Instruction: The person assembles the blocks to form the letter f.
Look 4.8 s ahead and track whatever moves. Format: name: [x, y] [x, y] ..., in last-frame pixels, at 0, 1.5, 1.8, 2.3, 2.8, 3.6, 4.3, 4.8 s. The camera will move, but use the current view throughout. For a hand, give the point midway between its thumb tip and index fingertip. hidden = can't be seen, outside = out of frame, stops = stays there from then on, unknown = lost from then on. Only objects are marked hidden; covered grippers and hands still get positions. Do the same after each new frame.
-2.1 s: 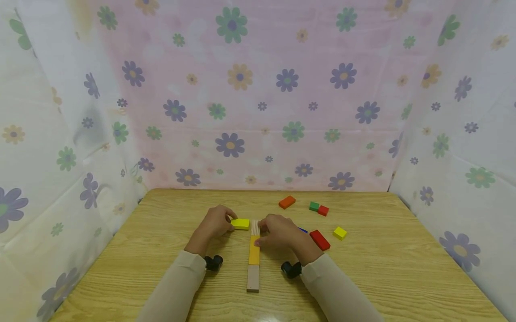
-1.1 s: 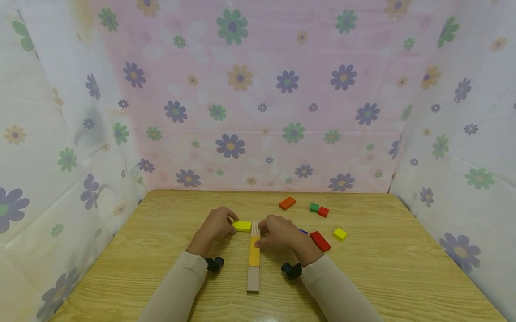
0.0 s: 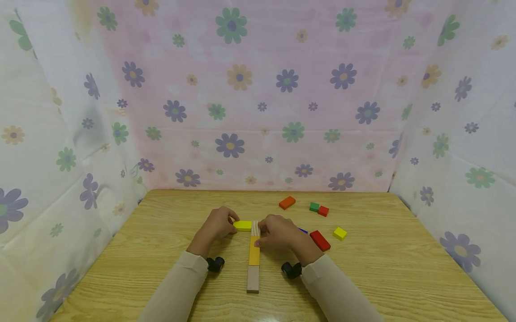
right hand: [261, 243] [262, 243] [263, 244] [263, 243] [259, 239] [261, 229] [288, 219] [303, 232]

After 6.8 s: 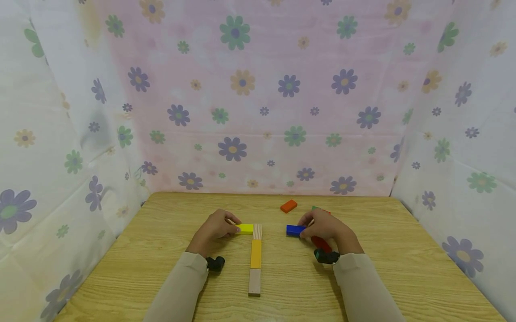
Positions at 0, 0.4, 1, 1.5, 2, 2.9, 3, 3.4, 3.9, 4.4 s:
blue block: [296, 231] [293, 228] [287, 223] [281, 224] [275, 229] [272, 229] stops
right hand: [305, 233] [302, 229] [296, 224] [290, 225] [283, 230] [279, 231] stops

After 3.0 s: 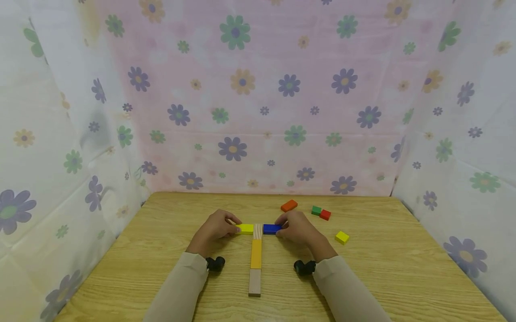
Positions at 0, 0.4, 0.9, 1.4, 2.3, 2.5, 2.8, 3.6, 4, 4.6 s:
right hand: [279, 231] [279, 231] [278, 232] [278, 232] [278, 232] [279, 232] [278, 231] [280, 226] [292, 226] [311, 230]

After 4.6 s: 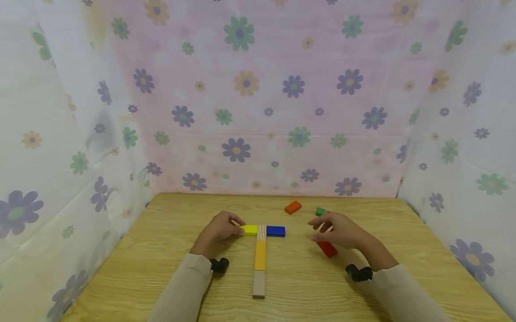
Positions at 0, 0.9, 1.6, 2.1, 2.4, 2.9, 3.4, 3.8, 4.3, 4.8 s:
long red block: [327, 249] [327, 249] [326, 247] [323, 246] [321, 242] [311, 234] [299, 225] [290, 220] [277, 214] [267, 214]
right hand: [316, 232] [331, 247] [333, 249] [329, 247] [328, 245] [318, 237] [305, 227] [296, 223] [282, 216] [272, 215]

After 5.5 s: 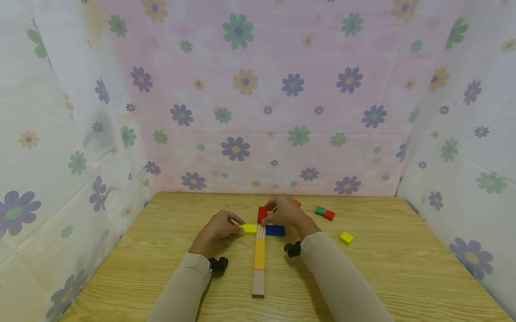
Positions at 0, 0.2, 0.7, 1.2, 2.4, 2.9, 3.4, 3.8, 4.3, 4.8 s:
right hand: [267, 216] [267, 216] [267, 216] [267, 217] [268, 217] [268, 217] [268, 217] [272, 214] [289, 204] [297, 213]

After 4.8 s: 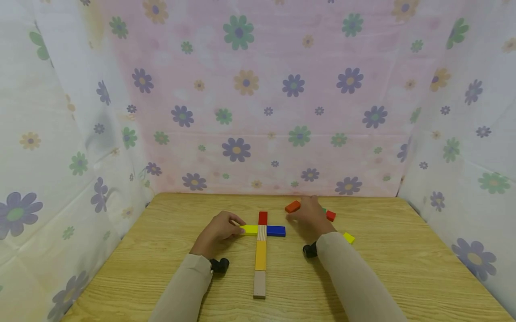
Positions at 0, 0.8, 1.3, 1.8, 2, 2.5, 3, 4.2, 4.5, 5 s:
dark orange block: [293, 207] [293, 206] [291, 205] [281, 203] [277, 203] [271, 204] stops
right hand: [297, 214] [298, 217] [298, 216] [287, 214] [285, 212] [278, 211] [277, 212] [276, 212] [276, 207] [277, 208]

